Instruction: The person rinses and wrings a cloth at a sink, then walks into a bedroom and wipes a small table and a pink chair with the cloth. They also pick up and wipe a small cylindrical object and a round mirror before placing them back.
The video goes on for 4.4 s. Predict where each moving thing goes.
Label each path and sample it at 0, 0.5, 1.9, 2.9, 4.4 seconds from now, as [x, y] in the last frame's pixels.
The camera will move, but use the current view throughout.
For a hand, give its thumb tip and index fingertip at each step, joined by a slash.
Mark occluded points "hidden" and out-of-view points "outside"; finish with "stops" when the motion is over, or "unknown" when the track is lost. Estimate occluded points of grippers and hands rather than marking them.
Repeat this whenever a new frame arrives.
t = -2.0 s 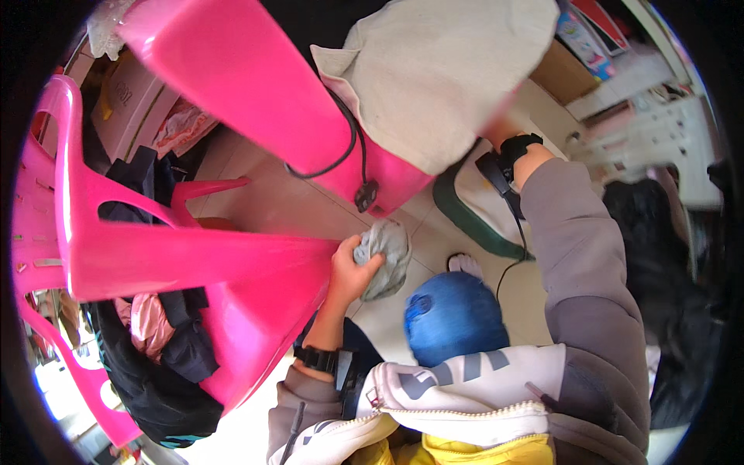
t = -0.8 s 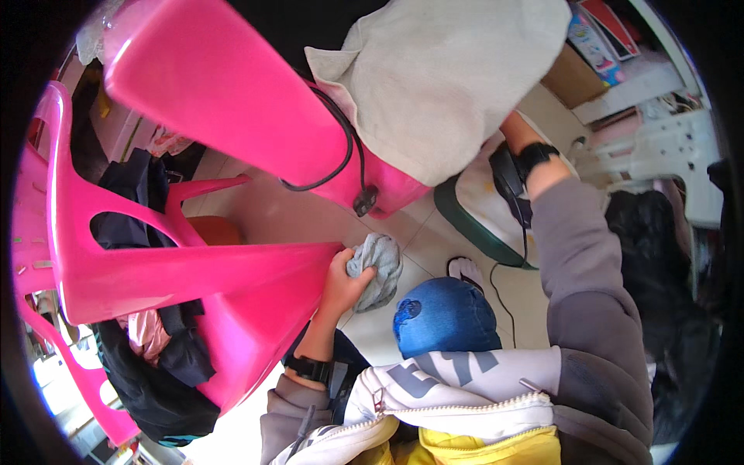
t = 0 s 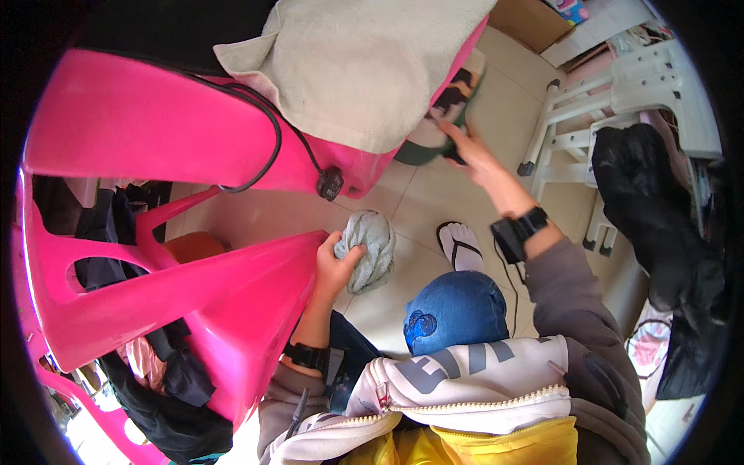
pale gray-green cloth: [369, 249] [398, 299] hidden hidden hidden
left hand: [362, 248]/[354, 245] [389, 307]/[380, 305] unknown
right hand: [443, 125]/[446, 123] [429, 112]/[428, 128] unknown

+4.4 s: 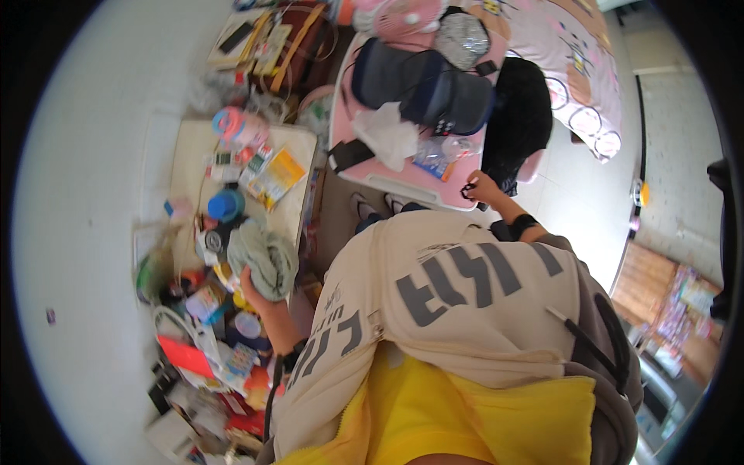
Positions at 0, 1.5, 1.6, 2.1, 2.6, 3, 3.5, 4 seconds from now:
pale gray-green cloth: [264, 258] [282, 194] [272, 195] [231, 224] [218, 243] [213, 248] [212, 247] [209, 254]
small black hair clip: [468, 191] [468, 168] stops
left hand: [244, 267]/[249, 250] [287, 214]/[254, 182] [274, 211]/[245, 184] [209, 221]/[224, 208] [197, 243]/[209, 229] [194, 249]/[206, 234] [192, 250]/[203, 233] [189, 257]/[200, 241]
right hand: [463, 194]/[469, 180] [461, 234]/[461, 228] [455, 246]/[456, 241] [443, 268]/[444, 263] [443, 254]/[444, 248] [438, 260]/[439, 252] [431, 254]/[432, 247] [406, 231]/[408, 228]

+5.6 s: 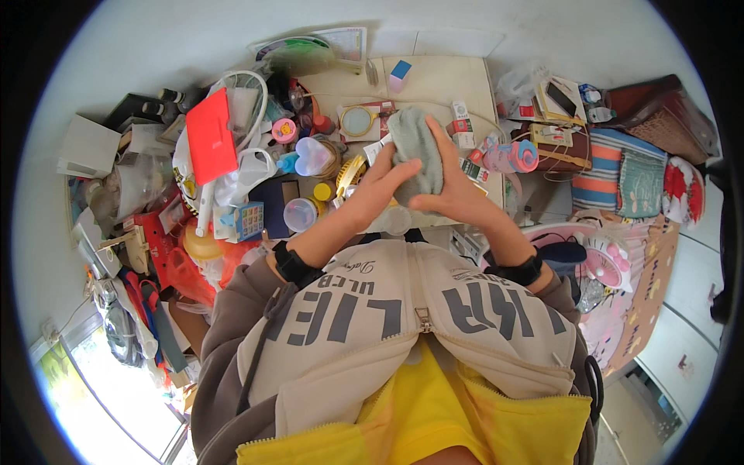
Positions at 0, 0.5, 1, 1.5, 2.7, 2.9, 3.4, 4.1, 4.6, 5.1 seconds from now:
pale gray-green cloth: [416, 153] [491, 110] [404, 38] [452, 64] [391, 110] [394, 113] [417, 121] [411, 117] [384, 146] [394, 135]
silver cosmetic bottle: [372, 73] [372, 73] [371, 73] [375, 81] [340, 87] [360, 92] [360, 101] [394, 149] [370, 148] [378, 114]
left hand: [413, 160]/[411, 145] [388, 109]/[376, 102] [391, 80]/[357, 65] [383, 84]/[367, 66] [354, 86]/[342, 83] [353, 99]/[374, 92] [341, 97]/[349, 80] [381, 131]/[390, 114] [373, 142]/[375, 128] [363, 131]/[369, 111]
right hand: [417, 186]/[429, 126] [499, 96]/[480, 98] [412, 56]/[401, 36] [447, 67]/[444, 50] [395, 129]/[398, 100] [402, 120]/[403, 95] [418, 125]/[399, 89] [410, 137]/[397, 113] [383, 145]/[388, 128] [391, 141]/[404, 130]

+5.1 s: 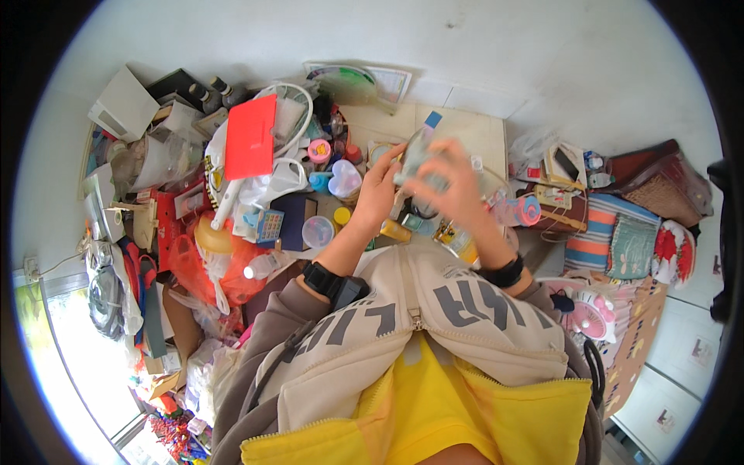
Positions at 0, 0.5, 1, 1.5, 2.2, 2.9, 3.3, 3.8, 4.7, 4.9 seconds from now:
pale gray-green cloth: [423, 172] [433, 176] [422, 173] [444, 159] [452, 163] [447, 187] [439, 158] [440, 142] [434, 151] [415, 167]
silver cosmetic bottle: [407, 153] [411, 193] [410, 173] [408, 152] [411, 179] [407, 194] [395, 149] [399, 172] [398, 140] [368, 131]
left hand: [395, 165]/[402, 148] [413, 172]/[423, 160] [409, 169]/[418, 158] [392, 148]/[413, 155] [409, 177]/[421, 167] [412, 211]/[417, 196] [423, 184]/[406, 144] [414, 177]/[420, 157] [405, 147]/[393, 140] [371, 133]/[360, 127]
right hand: [420, 177]/[432, 170] [421, 173]/[433, 168] [411, 176]/[421, 169] [441, 147]/[457, 132] [459, 132]/[457, 123] [435, 192]/[438, 170] [459, 142]/[445, 133] [491, 127]/[461, 106] [432, 160]/[433, 128] [410, 177]/[407, 147]

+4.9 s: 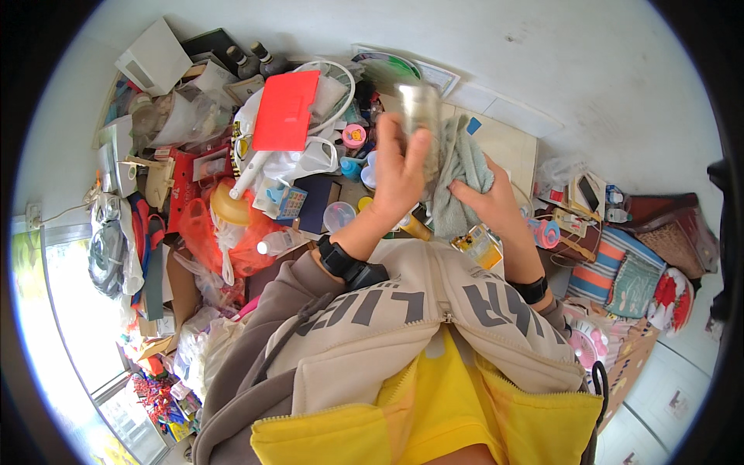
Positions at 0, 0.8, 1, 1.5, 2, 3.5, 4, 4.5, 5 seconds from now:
pale gray-green cloth: [458, 174] [489, 160] [491, 147] [474, 181] [486, 171] [483, 156] [454, 149] [422, 106] [385, 110]
silver cosmetic bottle: [421, 130] [422, 117] [440, 161] [438, 176] [471, 190] [445, 153] [427, 160] [445, 151] [510, 113]
left hand: [425, 133]/[412, 123] [423, 147]/[412, 119] [430, 177]/[429, 152] [424, 185]/[426, 163] [468, 193]/[462, 202] [421, 140]/[456, 153] [412, 150]/[444, 157] [422, 148]/[434, 141] [368, 119]/[380, 105]
right hand: [452, 184]/[453, 152] [489, 156]/[495, 143] [487, 175]/[497, 144] [472, 188]/[482, 161] [506, 187]/[502, 153] [502, 143]/[487, 134] [454, 160]/[486, 129] [439, 171]/[458, 131] [509, 116]/[511, 103]

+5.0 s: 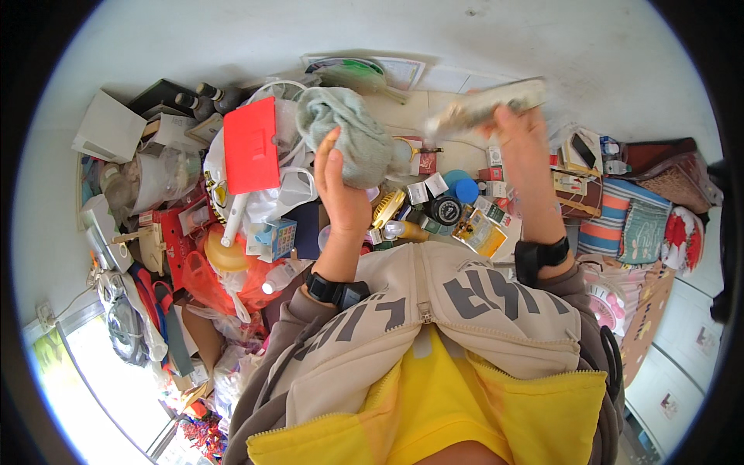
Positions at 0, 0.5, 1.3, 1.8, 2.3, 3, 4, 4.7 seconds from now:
pale gray-green cloth: [349, 135] [352, 136] [389, 134] [383, 127] [405, 123] [450, 137] [501, 114] [443, 107]
silver cosmetic bottle: [488, 107] [444, 88] [517, 113] [488, 89] [380, 170] [423, 190] [448, 123] [430, 125]
small pale pink bottle with blue cap: [448, 113] [448, 113] [448, 113] [448, 113] [448, 113] hidden [444, 110] [411, 100]
left hand: [332, 152]/[342, 129] [346, 164]/[351, 144] [381, 165]/[386, 149] [394, 160]/[382, 136] [416, 182]/[401, 154] [443, 202]/[428, 137] [448, 128]/[457, 104] [406, 129]/[430, 106]
right hand: [488, 113]/[487, 94] [442, 94]/[445, 79] [510, 109]/[517, 108] [481, 89]/[492, 87] [380, 182]/[377, 151] [489, 158]/[469, 132] [508, 118]/[504, 100] [440, 125]/[432, 98]

